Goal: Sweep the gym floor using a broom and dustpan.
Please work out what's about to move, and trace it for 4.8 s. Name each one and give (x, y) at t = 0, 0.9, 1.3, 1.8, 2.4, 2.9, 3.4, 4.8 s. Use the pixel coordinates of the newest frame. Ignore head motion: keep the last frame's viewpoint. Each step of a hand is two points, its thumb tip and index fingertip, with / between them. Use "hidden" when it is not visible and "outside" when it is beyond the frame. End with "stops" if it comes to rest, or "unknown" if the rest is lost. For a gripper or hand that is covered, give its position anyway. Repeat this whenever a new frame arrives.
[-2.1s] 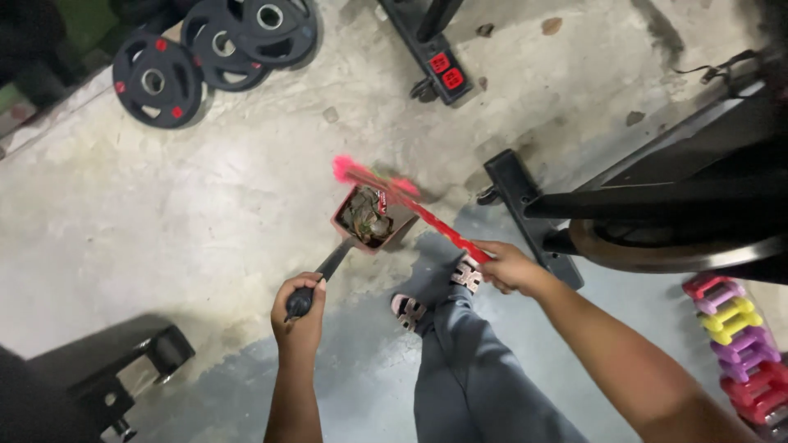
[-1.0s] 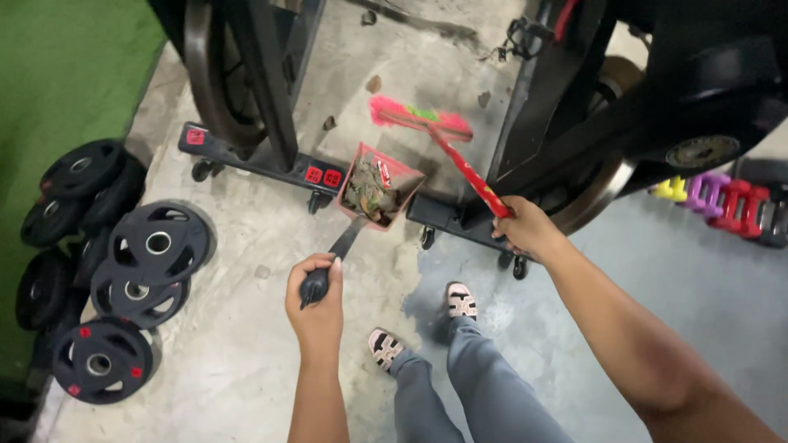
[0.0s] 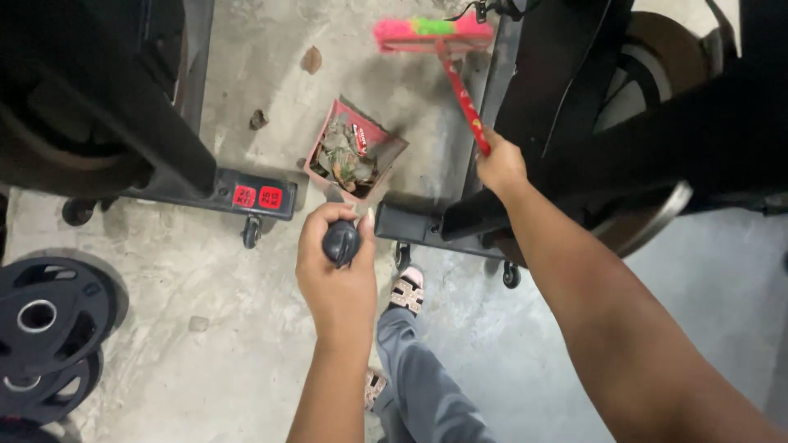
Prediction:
pink broom with red handle: (445, 55) (455, 32) (440, 64) (437, 80) (447, 95) (427, 48) (374, 109) outside
pink dustpan with long black handle: (351, 160) (381, 88) (380, 84) (383, 100) (379, 101) (384, 97) (371, 103) (344, 74)
left hand: (369, 222)/(348, 221) (377, 121)/(364, 119) (376, 124)/(364, 120) (380, 137)/(367, 132) (378, 132)/(365, 130) (375, 128)/(363, 128) (375, 134)/(360, 135) (331, 125)/(319, 126)
right hand: (477, 159)/(482, 129) (480, 129)/(479, 105) (477, 173)/(480, 146) (452, 177)/(455, 150) (455, 189)/(459, 166) (468, 153)/(470, 130) (458, 190)/(446, 156) (378, 40)/(368, 12)

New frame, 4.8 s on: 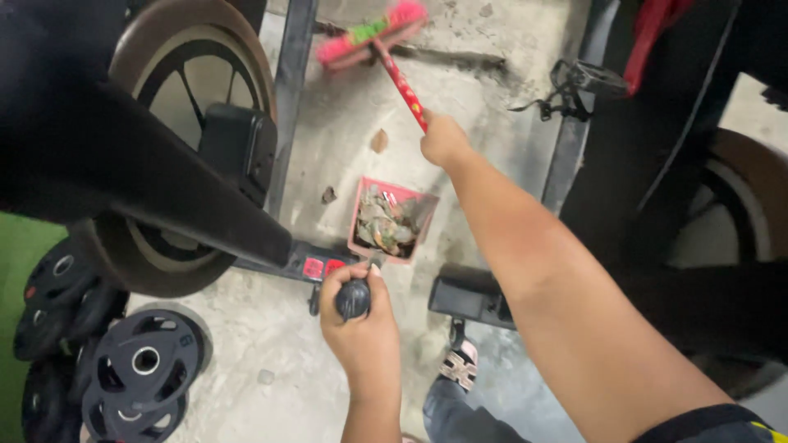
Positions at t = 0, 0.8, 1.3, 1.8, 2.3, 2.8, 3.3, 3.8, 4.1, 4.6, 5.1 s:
pink broom with red handle: (383, 54) (411, 107) (420, 196) (439, 163) (439, 170) (348, 184) (359, 195) (321, 213) (353, 223) (402, 140) (416, 157)
pink dustpan with long black handle: (388, 225) (387, 231) (387, 239) (385, 243) (384, 249) (404, 275) (385, 286) (373, 316) (355, 335) (353, 319) (339, 265)
left hand: (373, 272)/(362, 275) (372, 271)/(362, 276) (379, 270)/(368, 275) (380, 278)/(370, 282) (387, 285)/(375, 289) (426, 336)/(416, 341) (416, 370)/(403, 373) outside/(354, 442) outside (317, 437)/(299, 438) (338, 294)/(322, 299)
right hand: (430, 140)/(422, 113) (495, 188)/(478, 163) (500, 266)/(484, 242) (480, 248)/(475, 223) (520, 262)/(509, 238) (446, 248)/(423, 222) (452, 238)/(443, 229) (420, 265)/(398, 231) (448, 242)/(429, 235) (514, 195)/(489, 171) (465, 241)/(457, 218)

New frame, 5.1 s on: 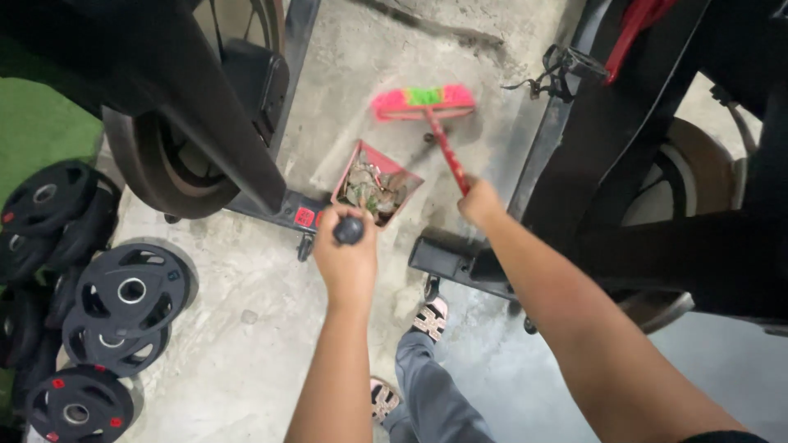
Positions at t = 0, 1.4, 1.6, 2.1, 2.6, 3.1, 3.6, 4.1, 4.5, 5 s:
pink broom with red handle: (431, 119) (451, 181) (437, 197) (490, 193) (539, 295) outside outside outside outside outside
pink dustpan with long black handle: (373, 190) (411, 201) (405, 205) (418, 257) (526, 407) outside outside outside outside outside
left hand: (370, 216)/(356, 218) (396, 225)/(384, 224) (391, 231)/(380, 230) (376, 280)/(359, 277) (430, 398)/(409, 388) outside outside outside outside outside
right hand: (467, 202)/(461, 181) (459, 269)/(464, 244) (464, 291)/(465, 265) (530, 344)/(526, 309) outside/(610, 433) outside outside outside outside outside

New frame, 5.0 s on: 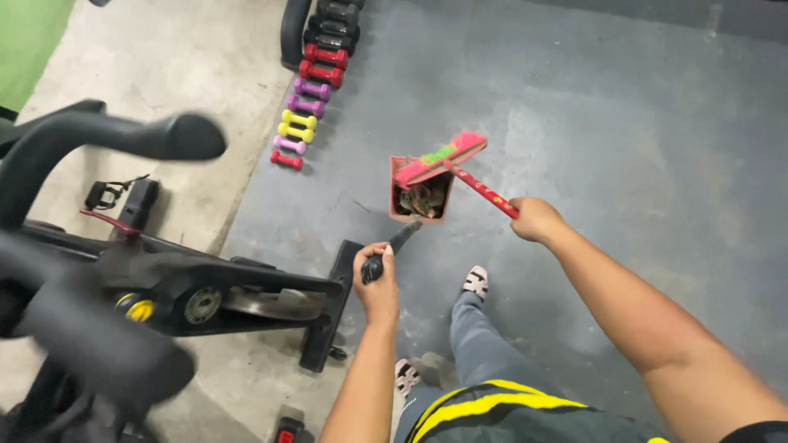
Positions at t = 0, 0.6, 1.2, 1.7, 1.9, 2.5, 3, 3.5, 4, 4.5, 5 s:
pink broom with red handle: (456, 171) (433, 56) outside outside outside outside outside outside outside outside outside
pink dustpan with long black handle: (419, 197) (411, 86) (348, 23) outside outside outside outside outside outside (119, 0) (58, 0)
left hand: (388, 251)/(384, 257) (389, 145)/(387, 150) (346, 82)/(343, 89) (345, 42)/(343, 47) (349, 27)/(347, 32) (342, 2)/(340, 7) (335, 2)/(334, 6) (302, 13)/(301, 17) (230, 46)/(230, 50) (144, 40)/(145, 46) (86, 32)/(89, 38)
right hand: (518, 222)/(509, 210) (512, 105)/(501, 89) (442, 33)/(435, 22) outside outside outside outside outside outside outside outside

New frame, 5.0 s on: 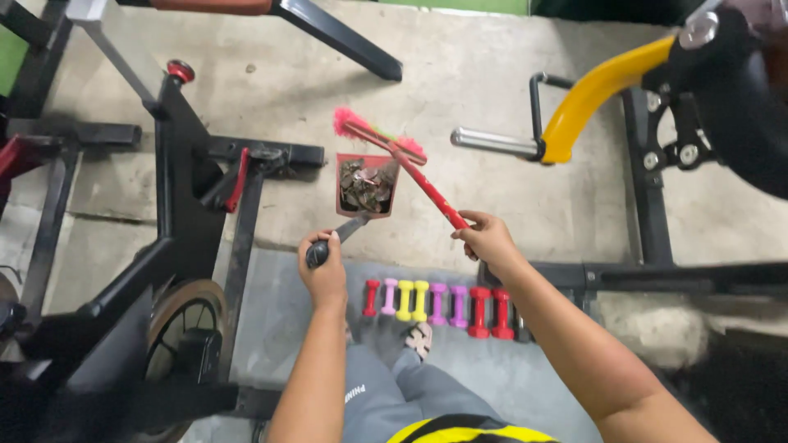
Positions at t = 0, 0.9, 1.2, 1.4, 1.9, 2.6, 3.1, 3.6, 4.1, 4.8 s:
pink broom with red handle: (398, 155) (329, 27) (321, 15) (313, 12) (297, 15) (202, 71) (247, 42) (275, 32) (287, 39) (312, 61)
pink dustpan with long black handle: (366, 191) (277, 38) (266, 25) (267, 26) (221, 6) outside outside (204, 5) outside outside
left hand: (332, 234)/(327, 239) (252, 68)/(248, 73) (243, 56)/(239, 60) (239, 59)/(236, 64) (200, 44)/(201, 55) (141, 10)/(137, 23) (153, 30)/(150, 41) (183, 39)/(181, 50) (187, 38)/(183, 46) (189, 40)/(183, 44)
right hand: (461, 235)/(456, 215) (361, 88)/(370, 81) (359, 59)/(364, 53) (357, 47)/(366, 41) (348, 43)/(349, 40) (240, 89)/(239, 92) (302, 55)/(292, 54) (292, 47)/(284, 41) (325, 69)/(317, 62) (362, 86)/(350, 82)

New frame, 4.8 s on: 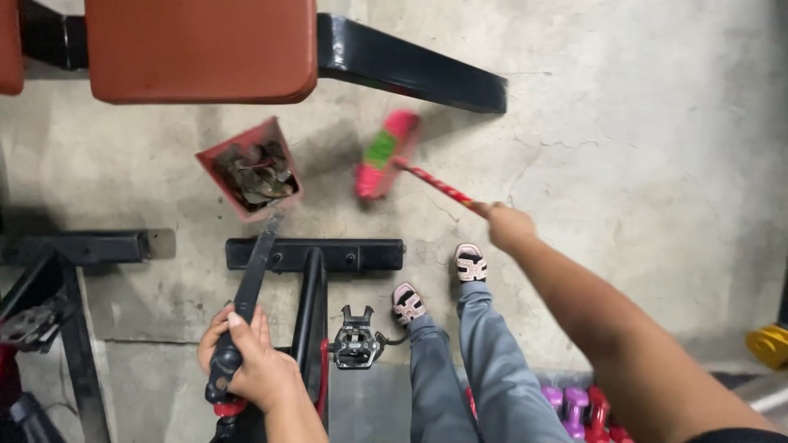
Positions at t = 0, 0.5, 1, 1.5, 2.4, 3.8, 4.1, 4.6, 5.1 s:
pink broom with red handle: (401, 165) (505, 159) (552, 169) (455, 183) (475, 155) (473, 209) (361, 195) (444, 168) (424, 168)
pink dustpan with long black handle: (255, 176) (367, 195) (436, 186) (425, 186) (415, 180) (355, 197) (348, 195) (353, 191) (374, 200)
left hand: (234, 319)/(223, 327) (298, 303)/(287, 304) (354, 237)/(348, 230) (351, 219)/(353, 208) (332, 224)/(332, 215) (282, 244)/(287, 233) (280, 246)/(284, 235) (280, 240)/(282, 231) (295, 246)/(293, 234)
right hand: (497, 224)/(471, 205) (583, 246)/(573, 221) (526, 232)/(529, 231) (522, 282)/(520, 250) (520, 262)/(525, 231) (443, 272)/(450, 270) (398, 304)/(404, 288) (448, 250)/(453, 241) (511, 282)/(506, 253)

